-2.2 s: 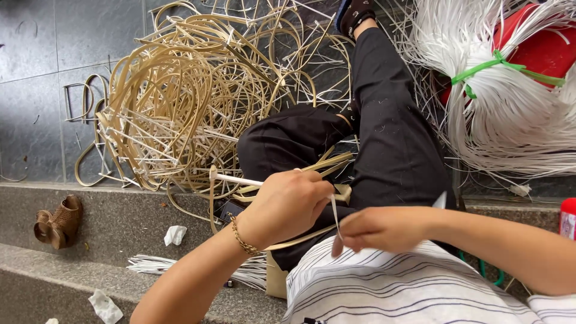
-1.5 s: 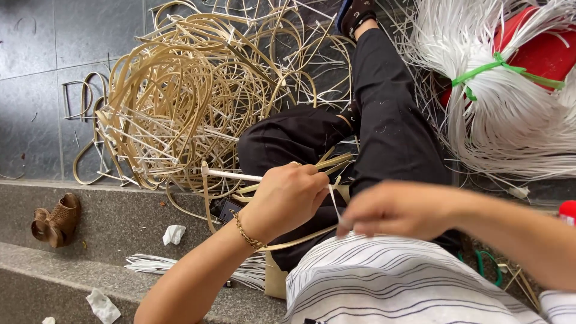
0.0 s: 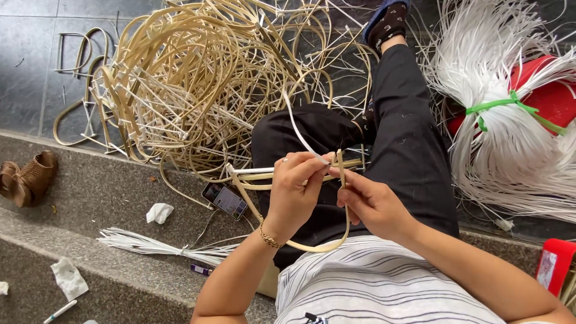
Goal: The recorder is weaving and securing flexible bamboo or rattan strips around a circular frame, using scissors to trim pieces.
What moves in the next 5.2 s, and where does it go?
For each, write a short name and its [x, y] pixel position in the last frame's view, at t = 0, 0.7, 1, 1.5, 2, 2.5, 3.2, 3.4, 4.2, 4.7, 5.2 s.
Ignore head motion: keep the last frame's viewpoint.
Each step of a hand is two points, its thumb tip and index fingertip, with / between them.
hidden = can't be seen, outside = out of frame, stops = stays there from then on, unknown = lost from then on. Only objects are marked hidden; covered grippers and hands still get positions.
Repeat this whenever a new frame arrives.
bent bamboo frame with white-wrapped crossbar: [292, 212] [277, 195] [269, 241] [285, 227] [289, 219] [289, 220] [292, 218] [293, 217] [301, 213] [298, 213] [296, 214]
short white binding strip: [299, 133] [281, 159] [266, 141] [351, 114] [322, 128] [368, 109] [355, 237] [362, 243] [373, 214] [372, 231] [345, 136]
left hand: [324, 167]/[330, 161] [329, 176]/[326, 168] [298, 189]/[306, 190] [354, 186]/[353, 182] [346, 194]/[356, 183] [354, 191]/[354, 181] [349, 185]/[353, 173] [353, 186]/[355, 176] [366, 175]/[370, 168] [372, 184]/[362, 176] [365, 190]/[360, 190]
right hand: [341, 195]/[329, 170] [332, 203]/[323, 186] [317, 203]/[309, 186] [352, 163]/[349, 163] [363, 187]/[361, 180] [358, 163]/[357, 165] [366, 222]/[355, 209] [373, 223]/[357, 210] [385, 206]/[381, 199] [387, 217]/[376, 202] [354, 173]/[357, 188]

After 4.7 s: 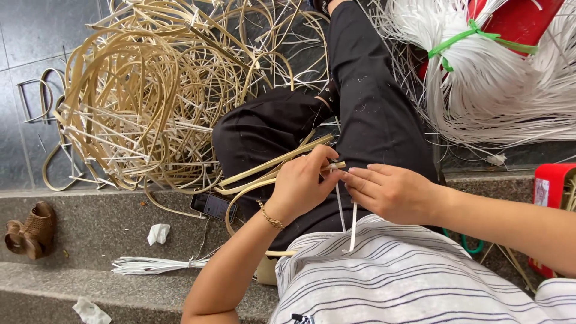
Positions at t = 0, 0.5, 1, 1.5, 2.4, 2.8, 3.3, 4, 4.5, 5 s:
short white binding strip: [354, 216] [307, 124] [312, 132] [336, 190] [319, 155] [347, 181] [349, 139] [337, 176] [338, 167] [339, 170]
left hand: [342, 170]/[330, 164] [336, 178]/[329, 180] [337, 180]/[334, 180] [321, 168]/[324, 162] [336, 179]/[325, 176] [333, 179]/[324, 179] [337, 181]/[328, 181] [330, 177]/[326, 175] [334, 181]/[326, 174] [330, 181]/[321, 180]
right hand: [365, 199]/[351, 186] [326, 160]/[332, 174] [328, 161]/[334, 169] [353, 209]/[348, 200] [339, 143]/[322, 139] [356, 173]/[341, 170] [352, 137]/[337, 139] [346, 176]/[349, 167] [340, 168]/[329, 165] [328, 161]/[332, 157]

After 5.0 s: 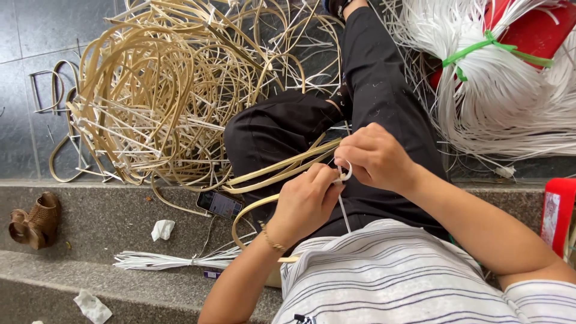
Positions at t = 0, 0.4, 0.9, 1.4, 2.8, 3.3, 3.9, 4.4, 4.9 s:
bent bamboo frame with white-wrapped crossbar: [279, 227] [278, 225] [276, 228] [295, 205] [333, 84] [343, 102] [133, 89] hidden hidden
short white binding strip: [347, 171] [335, 177] [322, 204] [284, 192] [325, 115] [336, 107] hidden hidden hidden
green-handled scissors: [467, 245] [467, 245] [467, 245] [467, 245] [409, 194] [396, 189] [475, 182] hidden hidden
long flexible bamboo strip: hidden hidden hidden hidden [254, 194] [254, 194] [254, 194] [258, 187] [121, 290]
left hand: [337, 182]/[329, 180] [327, 182]/[333, 173] [324, 174]/[333, 166] [293, 164]/[297, 149] [323, 161]/[317, 158] [316, 167]/[310, 162] [145, 152]/[141, 153] [269, 173]/[263, 171] [114, 228]/[118, 208]
right hand: [337, 162]/[340, 158] [340, 176]/[326, 163] [326, 241]/[327, 241] [447, 224]/[464, 211] [400, 215]/[397, 177] [392, 218]/[393, 173] [457, 199]/[477, 172] [467, 223]/[475, 206] [307, 215]/[288, 184]

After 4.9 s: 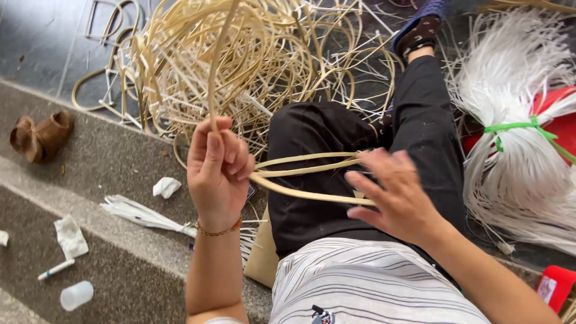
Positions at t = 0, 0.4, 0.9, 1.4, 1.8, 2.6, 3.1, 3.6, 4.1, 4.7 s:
long flexible bamboo strip: [252, 178] [293, 189] [379, 232] [368, 242] [376, 222] [280, 183] [285, 179] [286, 178] [306, 192] [322, 176]
short bamboo crossbar stick: hidden hidden outside outside [506, 308] [386, 179] [388, 161] [418, 130] [448, 144] [404, 187]
left hand: [211, 141]/[222, 125] [284, 108]/[280, 95] [335, 155]/[338, 140] [318, 144]/[310, 130] [335, 145]/[336, 130] [370, 163]/[372, 143] [367, 165]/[383, 150] [388, 195]/[372, 177] [362, 166]/[366, 132] [325, 128]/[334, 116]
right hand: [355, 214]/[355, 176] [358, 245]/[344, 232] [554, 323]/[556, 322] outside outside [377, 183]/[371, 171] [381, 176]/[383, 175] [431, 100]/[420, 112] [472, 130]/[453, 139] [399, 180]/[393, 196]

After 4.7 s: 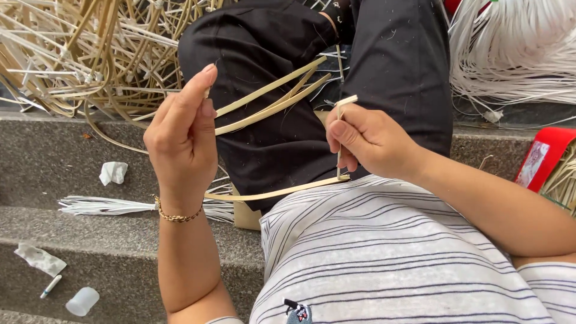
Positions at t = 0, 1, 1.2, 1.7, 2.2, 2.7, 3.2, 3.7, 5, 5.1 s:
long flexible bamboo strip: [212, 195] [203, 174] [208, 174] [229, 150] [224, 155] [209, 192] [204, 206] [218, 209] [202, 199] [202, 200]
short bamboo crossbar stick: [340, 140] [337, 149] [341, 148] [350, 147] [347, 146] [348, 172] [325, 187] [327, 178] [317, 183] [318, 182]
long white binding strip: hidden hidden hidden hidden [465, 10] [436, 35] [397, 68] [413, 111] [314, 57] [313, 63]
left hand: [208, 96]/[209, 75] [314, 117]/[325, 106] [321, 119]/[329, 109] [325, 109]/[322, 104] [320, 115]/[322, 106] [322, 127]/[329, 115] [305, 130]/[307, 121] [313, 125]/[314, 117] [327, 130]/[332, 116] [328, 130]/[336, 119]
right hand: [336, 123]/[336, 141] [320, 134]/[329, 150] [319, 133]/[319, 146] [426, 49]/[421, 49] [450, 28]/[452, 32] outside outside [571, 101]/[565, 77] [338, 136]/[333, 129] [339, 109]/[334, 99]

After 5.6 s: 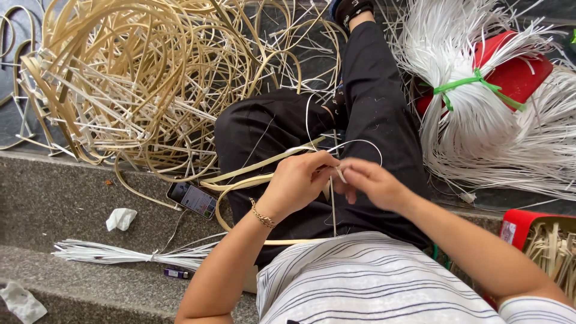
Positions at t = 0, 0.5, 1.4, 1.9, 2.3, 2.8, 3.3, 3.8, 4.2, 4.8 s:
long flexible bamboo strip: [221, 216] [221, 214] [217, 218] [229, 221] [217, 221] [219, 228] [237, 241] [233, 243] [214, 226] [218, 219]
long white binding strip: [356, 144] [331, 111] [354, 104] [356, 128] [355, 114] [349, 120] [344, 140] [355, 156] [407, 143] [357, 114]
left hand: [333, 169]/[334, 165] [341, 170]/[335, 168] [325, 179]/[329, 171] [322, 168]/[323, 164] [327, 188]/[328, 177] [336, 192]/[337, 189] [316, 184]/[318, 179] [313, 174]/[316, 169] [314, 171]/[307, 168] [322, 190]/[326, 185]
right hand: [346, 173]/[337, 175] [345, 149]/[355, 151] [323, 181]/[329, 188] [337, 198]/[336, 191] [331, 169]/[338, 179] [338, 159]/[347, 158] [313, 189]/[311, 192] [388, 165]/[386, 170] [537, 137]/[517, 144] [313, 145]/[320, 152]

